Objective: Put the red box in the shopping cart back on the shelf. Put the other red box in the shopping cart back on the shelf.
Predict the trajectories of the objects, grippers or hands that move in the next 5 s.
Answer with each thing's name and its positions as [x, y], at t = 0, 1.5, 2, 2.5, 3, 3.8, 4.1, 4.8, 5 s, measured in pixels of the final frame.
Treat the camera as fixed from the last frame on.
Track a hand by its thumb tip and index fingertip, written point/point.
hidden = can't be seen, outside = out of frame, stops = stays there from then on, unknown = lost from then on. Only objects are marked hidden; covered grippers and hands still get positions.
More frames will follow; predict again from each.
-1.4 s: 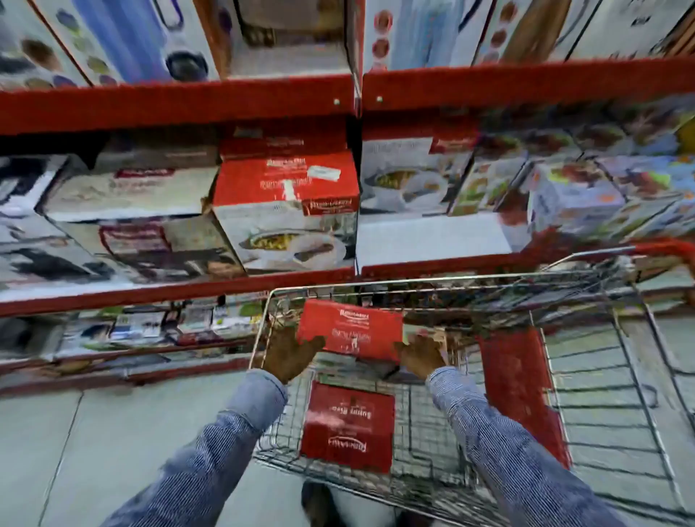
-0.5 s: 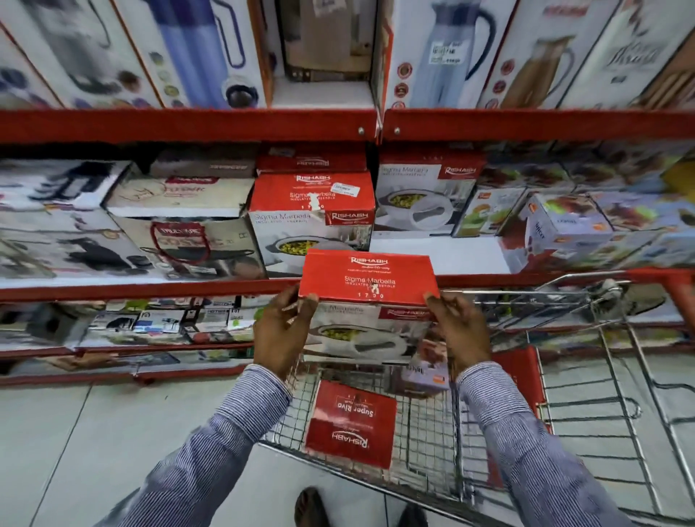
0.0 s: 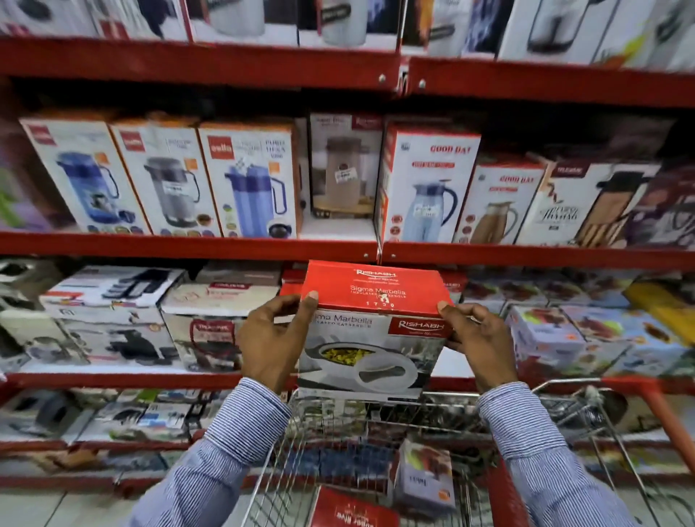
red and white Sigma Marbella casserole box: [372, 329] [430, 325] [422, 328] stops
red-topped Super Riva jug box: [354, 512] [354, 512] [354, 512] outside [393, 436] [361, 240] [339, 174] stops
left hand: [314, 291]/[305, 297] [395, 317]/[391, 315] [380, 376]/[376, 374] [347, 514]/[326, 526] [363, 442]/[347, 422] [317, 200]/[306, 187] [290, 149]/[279, 129] [311, 145]/[299, 126] [317, 138]/[303, 121]
right hand: [439, 306]/[441, 315] [483, 315]/[483, 314] [470, 349]/[479, 335] [375, 526]/outside [435, 436]/[427, 424] [422, 205]/[417, 204] [398, 153]/[400, 141] [383, 143]/[390, 136] [380, 138]/[385, 133]

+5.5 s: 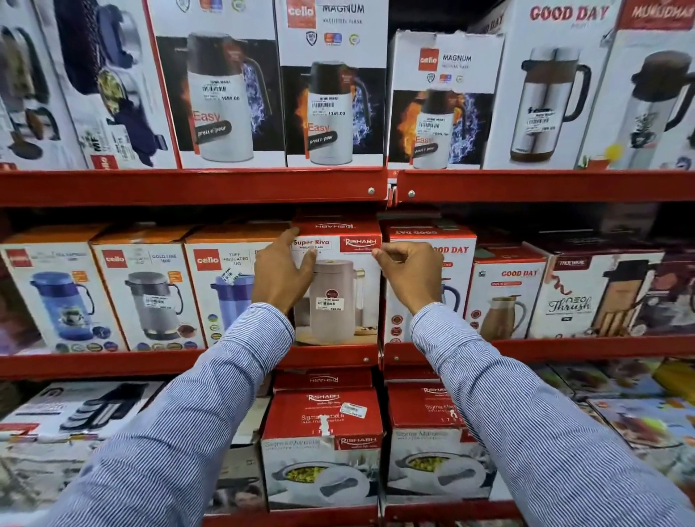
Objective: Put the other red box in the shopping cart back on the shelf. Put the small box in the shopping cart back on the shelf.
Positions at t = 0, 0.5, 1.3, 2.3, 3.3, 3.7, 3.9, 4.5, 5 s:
small lavender juicer box: outside outside outside [592, 510] [542, 435] [532, 445] [531, 445] [526, 443] [523, 443]
left hand: [314, 250]/[297, 229] [417, 426]/[402, 366] outside [575, 476]/[558, 483] [539, 456]/[524, 438] [529, 461]/[514, 448] [527, 456]/[517, 442] [529, 457]/[522, 443] [520, 456]/[517, 447]
right hand: [376, 251]/[381, 246] [439, 417]/[444, 368] outside [627, 472]/[629, 488] [590, 444]/[579, 432] [579, 458]/[569, 444] [576, 452]/[567, 455] [557, 468]/[525, 402] [557, 469]/[519, 406]

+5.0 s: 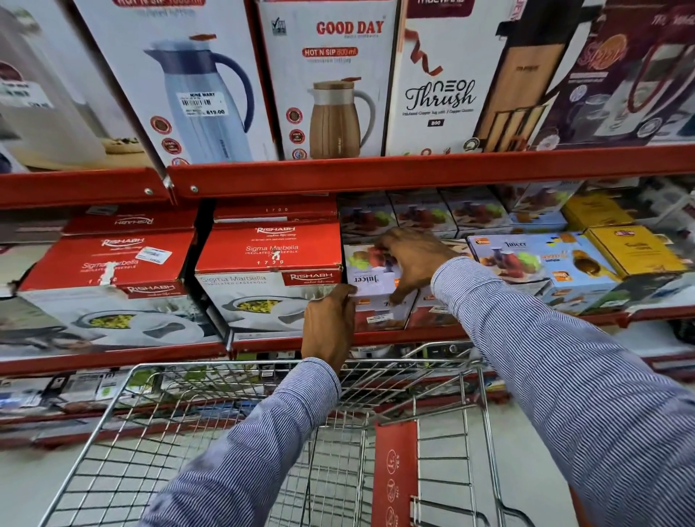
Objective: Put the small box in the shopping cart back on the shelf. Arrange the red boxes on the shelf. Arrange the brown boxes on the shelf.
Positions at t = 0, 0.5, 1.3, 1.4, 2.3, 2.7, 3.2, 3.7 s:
red and white Sigma Marbella casserole box: [271, 277] [271, 277] [271, 282] [270, 281] [256, 289] [217, 292] stops
red-topped Super Riva jug box: [49, 87] [49, 87] [49, 87] [49, 87] [49, 87] [49, 87] [64, 64] [74, 66]
small lavender juicer box: [376, 283] [372, 284] [391, 278] stops
left hand: [353, 297]/[355, 288] [340, 303]/[347, 288] [242, 323]/[221, 310] [241, 325]/[214, 306] [218, 323]/[210, 304] [43, 174]/[44, 152] outside [6, 161]/outside
right hand: [391, 307]/[380, 245] [380, 310]/[371, 251] [324, 261]/[335, 263] [325, 262]/[336, 262] [317, 261]/[335, 256] [184, 159]/[205, 129] [87, 154]/[130, 128] [97, 155]/[128, 132]

